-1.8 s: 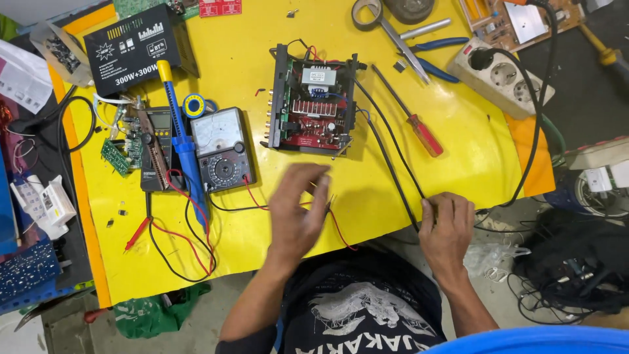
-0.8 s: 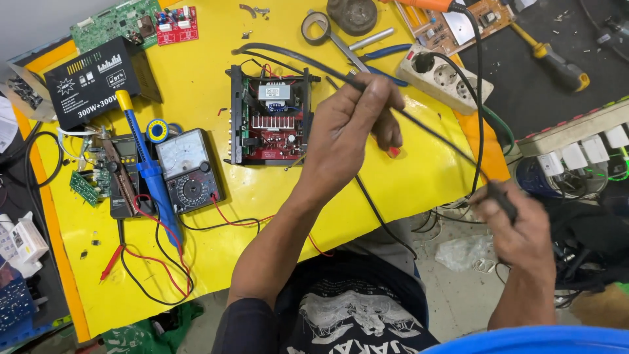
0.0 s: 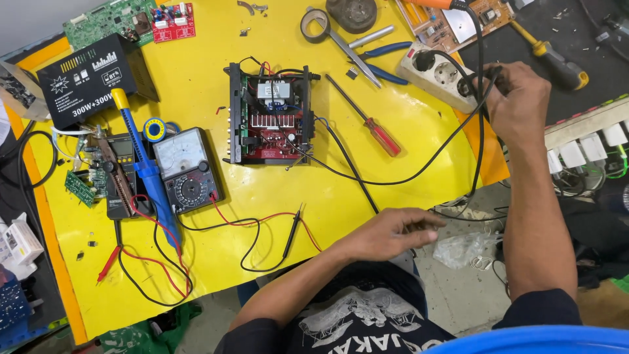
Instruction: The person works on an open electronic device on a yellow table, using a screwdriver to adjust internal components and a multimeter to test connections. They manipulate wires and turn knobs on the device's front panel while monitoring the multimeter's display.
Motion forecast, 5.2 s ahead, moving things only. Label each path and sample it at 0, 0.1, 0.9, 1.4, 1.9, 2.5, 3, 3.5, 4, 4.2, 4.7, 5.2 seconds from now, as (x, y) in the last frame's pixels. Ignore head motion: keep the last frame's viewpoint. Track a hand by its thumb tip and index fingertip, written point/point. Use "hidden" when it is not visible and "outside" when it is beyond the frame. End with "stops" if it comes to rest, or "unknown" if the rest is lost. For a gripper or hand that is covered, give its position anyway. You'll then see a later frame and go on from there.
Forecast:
open black amplifier with copper knobs: (270, 115) (270, 115) (270, 115) (263, 116) (272, 121) (285, 119) (285, 116) (285, 116) (285, 125) (279, 135) (272, 139) (271, 141)
black power cord with plug: (418, 174) (418, 174) (390, 198) stops
left hand: (434, 238)/(445, 223) (427, 252)/(437, 239) (230, 199)/(241, 163) (213, 48)/(215, 41) (212, 78)/(231, 94) (215, 118)/(225, 108) (230, 133)/(226, 112) (233, 133)/(227, 113) (228, 122)/(224, 109) (228, 114)/(226, 102) (236, 97)/(234, 81) (237, 98)/(234, 82)
right hand: (477, 77)/(482, 72) (477, 76)/(482, 73) (533, 94)/(529, 85) (289, 172)/(311, 165) (316, 154)/(321, 151) (339, 110)/(339, 116) (337, 102)/(337, 107) (337, 103)/(338, 105) (339, 128)/(342, 128) (327, 159)/(329, 154) (320, 183)/(322, 172) (320, 148)/(321, 145)

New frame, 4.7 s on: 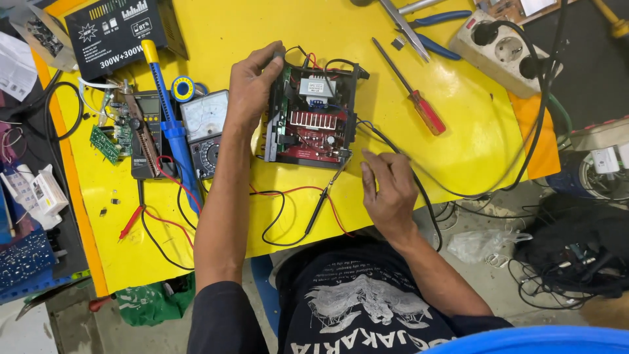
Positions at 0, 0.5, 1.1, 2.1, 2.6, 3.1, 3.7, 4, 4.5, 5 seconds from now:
open black amplifier with copper knobs: (313, 111) (313, 113) (311, 113) (313, 108) (313, 108) (314, 108) (314, 106) (323, 103) (336, 102) (337, 99)
left hand: (280, 61)/(279, 44) (281, 63)/(279, 45) (282, 58)/(282, 43) (285, 164)/(292, 166) (248, 149)/(253, 144) (261, 117)/(264, 113) (258, 120)/(262, 115) (279, 133)/(279, 123) (296, 141)/(300, 143) (297, 135)/(299, 150)
right hand: (365, 163)/(367, 150) (366, 125)/(365, 122) (364, 124)/(366, 122) (363, 126)/(364, 125) (363, 126)/(364, 124) (363, 129)/(361, 116) (323, 166)/(347, 144) (344, 153)/(363, 130) (377, 131)/(387, 109) (381, 125)/(390, 111)

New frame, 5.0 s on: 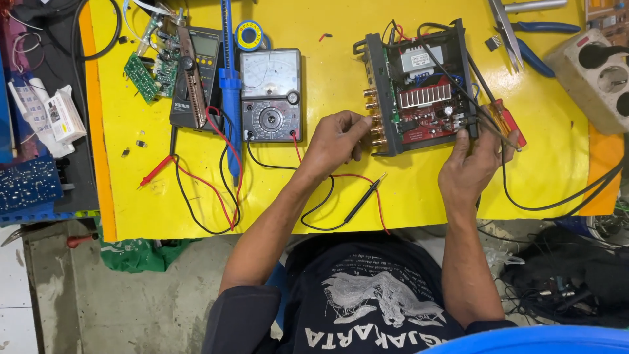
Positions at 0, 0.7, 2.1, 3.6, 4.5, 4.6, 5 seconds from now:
open black amplifier with copper knobs: (418, 88) (420, 87) (434, 91) (434, 90) (445, 86) (441, 86) (436, 85)
left hand: (370, 119)/(366, 135) (371, 103)/(364, 126) (383, 113)/(390, 118) (391, 116)/(391, 118) (403, 111)/(402, 109) (402, 109)/(400, 111) (396, 104)/(393, 118)
right hand: (463, 129)/(475, 116) (473, 124)/(482, 108) (483, 117)/(483, 101) (483, 119)/(480, 97) (488, 111)/(482, 98) stops

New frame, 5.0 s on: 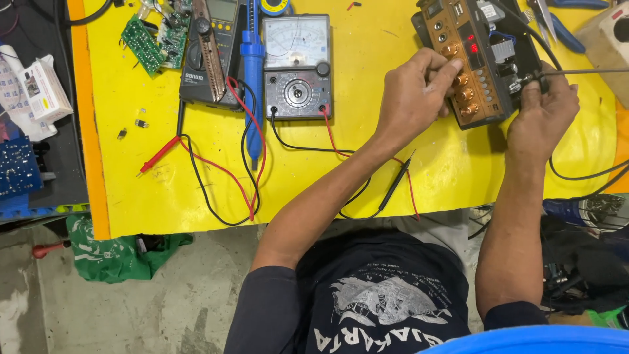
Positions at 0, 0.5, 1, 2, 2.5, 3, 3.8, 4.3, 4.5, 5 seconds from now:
left hand: (458, 65)/(450, 83) (456, 64)/(442, 87) (455, 66)/(448, 84) (439, 44)/(410, 40) (461, 13)/(447, 42) (483, 14)/(456, 41) (443, 24)/(435, 31) (431, 22)/(435, 40) (435, 23)/(434, 40) (435, 22)/(408, 2)

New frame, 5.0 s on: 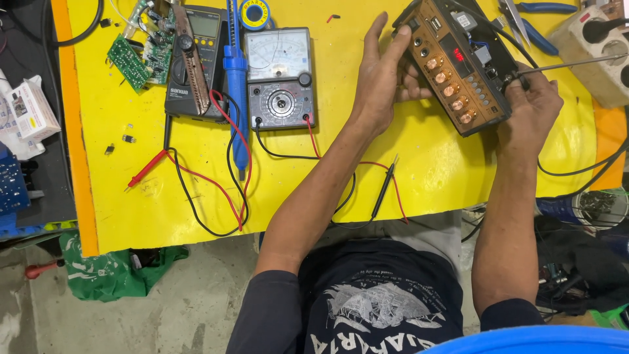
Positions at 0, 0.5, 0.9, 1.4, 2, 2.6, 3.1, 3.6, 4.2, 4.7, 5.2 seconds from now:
open black amplifier with copper knobs: (458, 62) (458, 62) (455, 67) (458, 65) (456, 67) (457, 67) (456, 68) (455, 69) (451, 71) (444, 77) (440, 77)
left hand: (405, 31)/(382, 13) (405, 34)/(404, 8) (407, 36)/(403, 18) (407, 36)/(405, 9) (410, 41)/(401, 8) (412, 43)/(397, 12) (412, 45)/(398, 12) (412, 45)/(397, 12) (405, 48)/(383, 18) (411, 59)/(377, 41) (409, 59)/(383, 44)
right hand: (510, 82)/(505, 68) (510, 83)/(506, 70) (510, 86)/(506, 69) (509, 84)/(506, 68) (510, 85)/(507, 65) (510, 85)/(508, 65) (509, 84)/(508, 66) (509, 84)/(507, 68) (510, 85)/(506, 69) (501, 91)/(507, 73) (497, 113)/(488, 85)

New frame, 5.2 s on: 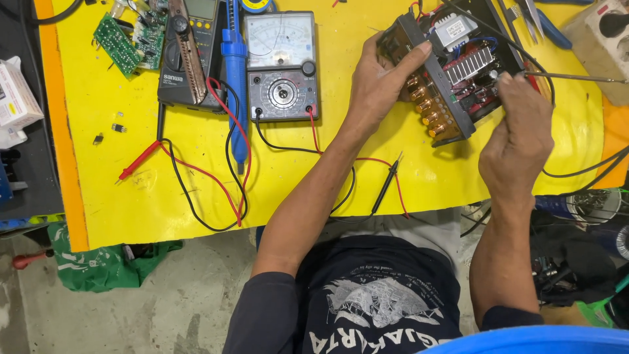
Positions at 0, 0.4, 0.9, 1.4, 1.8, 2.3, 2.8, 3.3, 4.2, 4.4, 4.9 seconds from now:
open black amplifier with copper knobs: (453, 69) (451, 68) (451, 68) (449, 69) (450, 69) (456, 64) (462, 66) (460, 67) (462, 68) (462, 66) (438, 63)
left hand: (423, 49)/(393, 32) (422, 48)/(393, 31) (421, 48)/(391, 33) (420, 49)/(390, 34) (422, 48)/(392, 34) (432, 45)/(394, 31) (427, 29)/(408, 25) (423, 31)/(401, 26) (423, 33)/(401, 26) (423, 34)/(400, 28) (416, 24)/(379, 15)
right hand: (511, 109)/(503, 79) (493, 101)/(467, 69) (495, 104)/(467, 68) (495, 106)/(466, 69) (490, 110)/(467, 69) (427, 139)/(446, 125) (477, 135)/(491, 111) (471, 91)/(494, 83) (531, 123)/(534, 113) (499, 130)/(511, 107) (429, 130)/(441, 127)

